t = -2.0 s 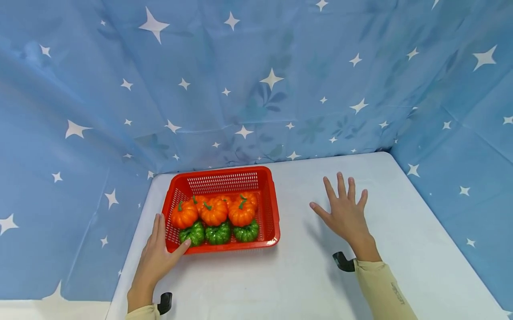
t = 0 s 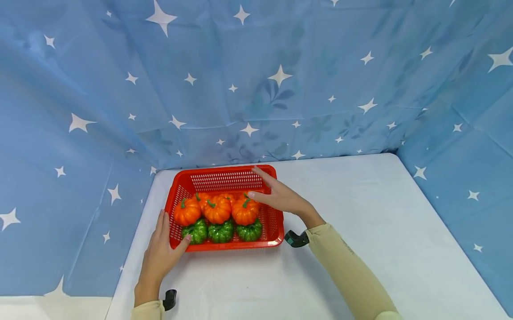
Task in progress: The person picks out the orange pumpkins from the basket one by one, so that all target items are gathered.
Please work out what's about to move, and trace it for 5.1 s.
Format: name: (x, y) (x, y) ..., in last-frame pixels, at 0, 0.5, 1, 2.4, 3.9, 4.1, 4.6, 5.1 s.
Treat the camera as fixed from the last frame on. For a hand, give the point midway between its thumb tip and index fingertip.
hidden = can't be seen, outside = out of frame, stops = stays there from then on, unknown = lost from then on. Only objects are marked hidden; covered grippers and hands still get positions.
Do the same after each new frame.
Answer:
orange pumpkin: (245, 212) (245, 212) (244, 211) (251, 200) (296, 186) (296, 189) (295, 194) (297, 196)
right hand: (256, 181) (247, 194) (243, 205) (253, 199) (300, 184) (300, 188) (298, 193) (300, 194)

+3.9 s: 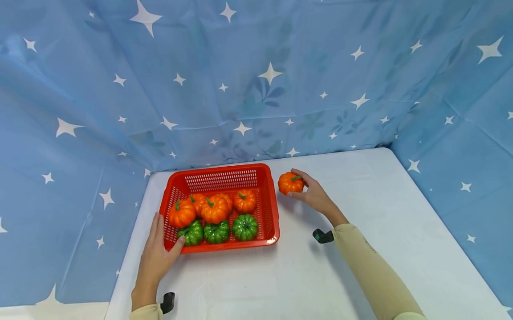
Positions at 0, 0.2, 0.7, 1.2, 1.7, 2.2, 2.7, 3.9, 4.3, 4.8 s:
right hand: (294, 182) (295, 185) (293, 190) (295, 192) (294, 181) (279, 171) (254, 172) (223, 193) (217, 200) (215, 208)

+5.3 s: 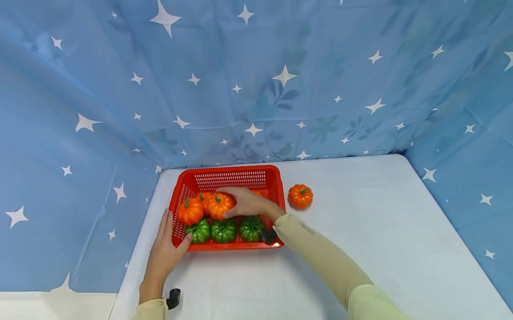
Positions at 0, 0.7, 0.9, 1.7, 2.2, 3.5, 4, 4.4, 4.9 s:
orange pumpkin: (221, 206) (242, 197) (252, 196) (286, 193) (301, 198) (306, 225) stops
right hand: (223, 204) (245, 195) (255, 194) (291, 190) (308, 196) (312, 224) (313, 224) (314, 221) (310, 209)

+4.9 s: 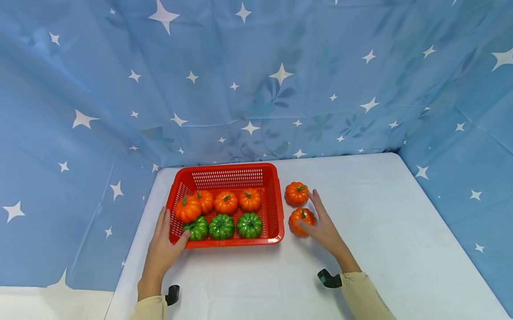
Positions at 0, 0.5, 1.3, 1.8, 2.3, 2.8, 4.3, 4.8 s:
orange pumpkin: (188, 209) (188, 209) (188, 209) (188, 209) (188, 209) (187, 208) (211, 193) (231, 190)
right hand: (307, 205) (279, 195) (233, 187) (209, 194) (194, 199) (190, 206) (215, 191) (236, 186)

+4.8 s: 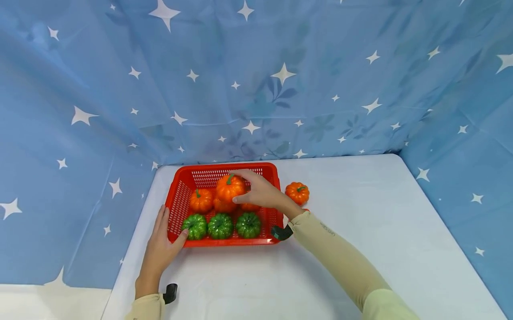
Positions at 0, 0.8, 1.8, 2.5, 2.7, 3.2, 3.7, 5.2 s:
orange pumpkin: (231, 189) (275, 180) (322, 185) (323, 192) stops
right hand: (235, 186) (281, 178) (331, 182) (332, 190) (332, 190) (335, 177) (298, 164) (246, 194)

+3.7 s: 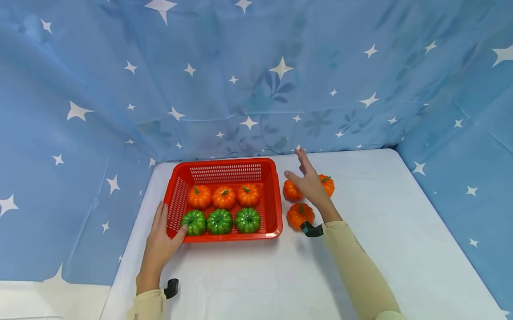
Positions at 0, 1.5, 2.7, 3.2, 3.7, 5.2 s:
orange pumpkin: (248, 195) (246, 193) (246, 183) (249, 180) (258, 177) (319, 192)
right hand: (297, 159) (245, 190) (247, 179) (249, 178) (258, 176) (319, 190)

